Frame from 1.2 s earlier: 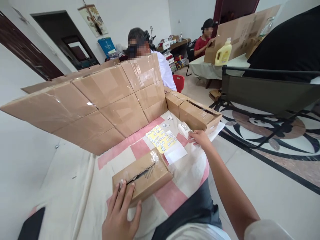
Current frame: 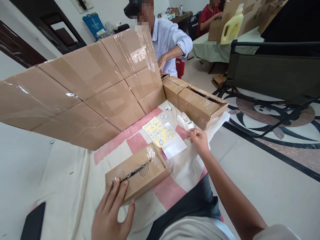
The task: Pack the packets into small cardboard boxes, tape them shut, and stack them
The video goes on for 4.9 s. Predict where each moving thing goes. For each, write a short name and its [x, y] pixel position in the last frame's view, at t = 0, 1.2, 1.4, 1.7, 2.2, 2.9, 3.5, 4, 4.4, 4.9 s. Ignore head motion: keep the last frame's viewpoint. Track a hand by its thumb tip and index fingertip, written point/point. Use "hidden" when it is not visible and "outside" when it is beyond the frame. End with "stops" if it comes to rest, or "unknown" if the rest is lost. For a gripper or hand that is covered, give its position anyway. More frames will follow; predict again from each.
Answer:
strip of clear tape: [187, 131] [141, 170] [127, 179] [128, 173] [130, 173] stops
left hand: [127, 200]/[126, 183] [125, 187]/[129, 190] [96, 191]/[101, 195] [103, 182]/[106, 190] [117, 182]/[112, 179] [118, 190]/[109, 164] [125, 202]/[99, 179] stops
right hand: [186, 132]/[195, 141] [149, 170]/[149, 165] [147, 171]/[142, 154] [148, 168]/[142, 159] [148, 168]/[143, 160] [148, 166]/[143, 160] [171, 135]/[167, 135] [167, 135]/[167, 137] [167, 135]/[167, 137] [171, 135]/[167, 137]

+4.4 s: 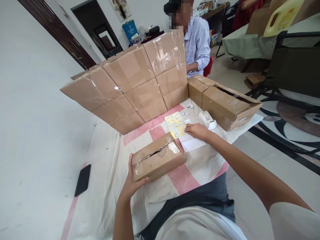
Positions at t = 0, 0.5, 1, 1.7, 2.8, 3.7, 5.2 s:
small cardboard box: [158, 157] [158, 157] [158, 157] [158, 157] [160, 158] [181, 162] [221, 97]
left hand: [148, 175]/[130, 154] [149, 175]/[131, 154] [149, 175]/[130, 154] [148, 175]/[130, 154] [147, 173]/[129, 153] [141, 172]/[144, 156] [146, 171]/[151, 162]
right hand: [187, 131]/[187, 133] [191, 132]/[187, 133] [188, 131]/[183, 130] [185, 141]/[183, 141] [186, 151]/[184, 143] [201, 182]/[204, 148] [217, 112]/[249, 97]

